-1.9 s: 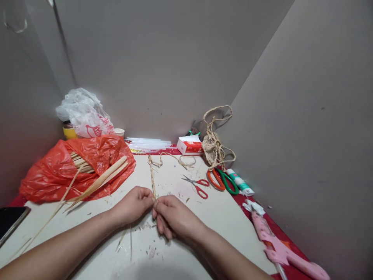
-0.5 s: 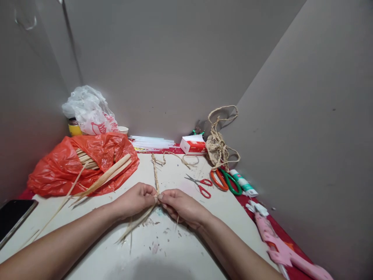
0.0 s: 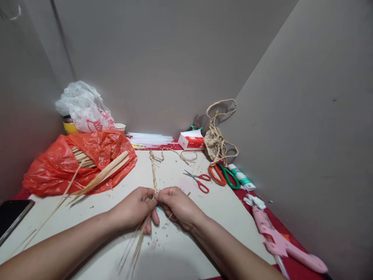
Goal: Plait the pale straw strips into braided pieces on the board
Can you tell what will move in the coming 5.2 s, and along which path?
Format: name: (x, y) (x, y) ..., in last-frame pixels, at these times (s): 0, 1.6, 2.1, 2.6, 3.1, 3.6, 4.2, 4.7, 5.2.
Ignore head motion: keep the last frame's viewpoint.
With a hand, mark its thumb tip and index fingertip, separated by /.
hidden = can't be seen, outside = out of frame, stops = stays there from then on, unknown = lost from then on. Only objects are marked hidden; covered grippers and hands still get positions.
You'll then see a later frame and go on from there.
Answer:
thin straw strip: (61, 200) (61, 200) (55, 204) (73, 171) (163, 239) (165, 240) (178, 237) (167, 232) hidden
right hand: (157, 197)/(164, 206) (166, 203)/(171, 213) (77, 173)/(79, 179) (89, 147)/(93, 145) (156, 208)/(162, 206) (159, 202)/(165, 202) (158, 202)/(164, 199) (160, 201)/(165, 199) (165, 204)/(167, 205)

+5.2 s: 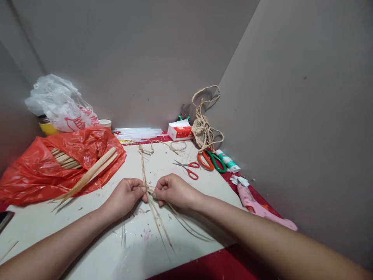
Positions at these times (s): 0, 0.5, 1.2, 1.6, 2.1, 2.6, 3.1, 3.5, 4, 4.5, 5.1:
left hand: (150, 189)/(148, 198) (150, 188)/(149, 195) (151, 190)/(148, 190) (150, 191)/(149, 198) (151, 192)/(149, 199) (151, 188)/(149, 196) (152, 187)/(154, 186) (149, 191)/(151, 200) (148, 196)/(150, 196) (153, 205)/(152, 187) (150, 199)/(148, 198)
right hand: (155, 197)/(157, 197) (146, 200)/(148, 210) (145, 202)/(146, 211) (152, 185)/(150, 184) (154, 183)/(154, 186) (148, 185)/(150, 198) (145, 186)/(149, 196) (147, 190)/(147, 198) (146, 193)/(147, 200) (145, 195)/(150, 200) (144, 193)/(153, 199)

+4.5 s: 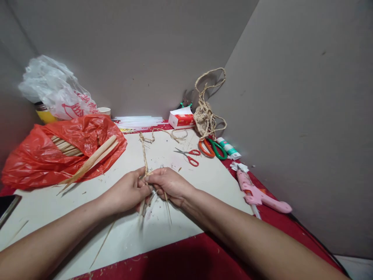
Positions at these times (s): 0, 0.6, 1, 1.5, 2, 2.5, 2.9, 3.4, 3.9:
left hand: (154, 188)/(153, 172) (151, 182)/(148, 182) (152, 179)/(149, 185) (152, 174)/(149, 180) (152, 173)/(146, 179) (150, 174)/(144, 182) (150, 178)/(148, 183) (152, 173)/(147, 180) (152, 172)/(149, 179)
right hand: (146, 179)/(151, 184) (145, 177)/(153, 183) (148, 178)/(153, 183) (147, 180)/(151, 185) (150, 177)/(159, 184) (154, 179)/(160, 188) (147, 186)/(149, 201) (151, 196)/(148, 189) (150, 173)/(150, 181)

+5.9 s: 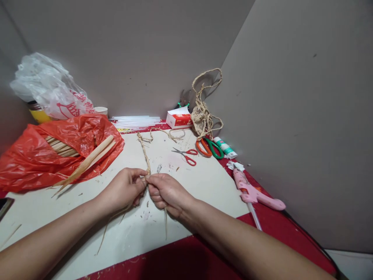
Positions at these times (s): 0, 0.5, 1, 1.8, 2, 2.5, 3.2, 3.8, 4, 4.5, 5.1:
left hand: (151, 182)/(152, 185) (145, 176)/(147, 173) (148, 180)/(150, 187) (151, 179)/(148, 187) (151, 180)/(149, 189) (153, 176)/(151, 186) (153, 178)/(147, 186) (141, 191)/(140, 188) (140, 223)/(142, 212) (149, 183)/(147, 190) (151, 178)/(148, 189)
right hand: (146, 178)/(154, 185) (150, 180)/(152, 184) (150, 182)/(153, 188) (155, 181)/(159, 189) (155, 184)/(155, 194) (149, 210)/(149, 212) (144, 179)/(155, 188) (142, 180)/(150, 186) (144, 184)/(147, 189) (147, 185)/(148, 188) (152, 184)/(153, 193)

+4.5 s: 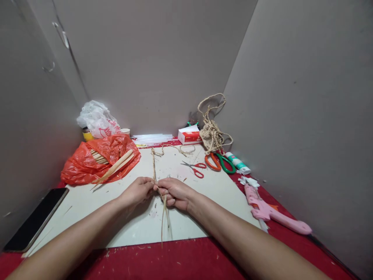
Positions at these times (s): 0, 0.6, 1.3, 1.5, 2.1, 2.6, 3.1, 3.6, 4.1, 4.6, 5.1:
braided straw piece: (154, 172) (156, 171) (156, 171) (155, 172) (156, 172) (155, 172) (154, 173) (154, 175) (154, 179) (154, 182) (152, 175)
wide pale straw strip: (115, 167) (115, 167) (115, 167) (115, 167) (115, 167) (115, 167) (115, 167) (115, 167) (115, 167) (116, 167) (105, 152)
right hand: (156, 186)/(157, 188) (161, 186)/(161, 193) (157, 192)/(159, 200) (158, 198)/(163, 206) (160, 177)/(161, 181) (154, 179)/(160, 185) (159, 168)/(164, 178) (162, 189)/(165, 192) (137, 158)/(139, 160) (128, 154)/(130, 155) (112, 139)/(114, 140)

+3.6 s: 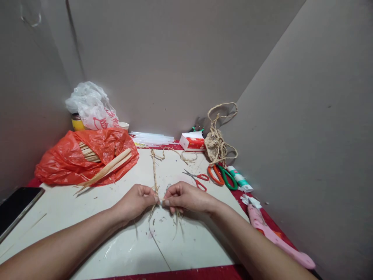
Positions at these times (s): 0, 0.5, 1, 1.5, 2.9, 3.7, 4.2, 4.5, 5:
braided straw piece: (156, 184) (155, 189) (155, 192) (153, 185) (150, 177) (149, 179) (150, 178) (148, 178) (150, 198)
wide pale straw strip: (108, 169) (108, 169) (110, 169) (100, 150) (147, 245) (167, 238) (156, 249) (157, 255) (104, 162)
tapered pale straw strip: hidden hidden hidden hidden hidden hidden hidden (169, 273) (111, 192)
left hand: (161, 198)/(156, 204) (159, 202)/(156, 206) (158, 203)/(156, 205) (156, 204)/(155, 207) (157, 190)/(155, 197) (156, 189)/(153, 197) (156, 188)/(153, 195) (154, 188)/(151, 195) (156, 192)/(155, 196)
right hand: (164, 204)/(167, 207) (136, 160)/(138, 164) (126, 154)/(128, 155) (109, 133)/(112, 135) (156, 209)/(159, 218) (181, 193)/(185, 199) (230, 182)/(234, 187) (148, 237)/(152, 239) (96, 157)/(110, 157)

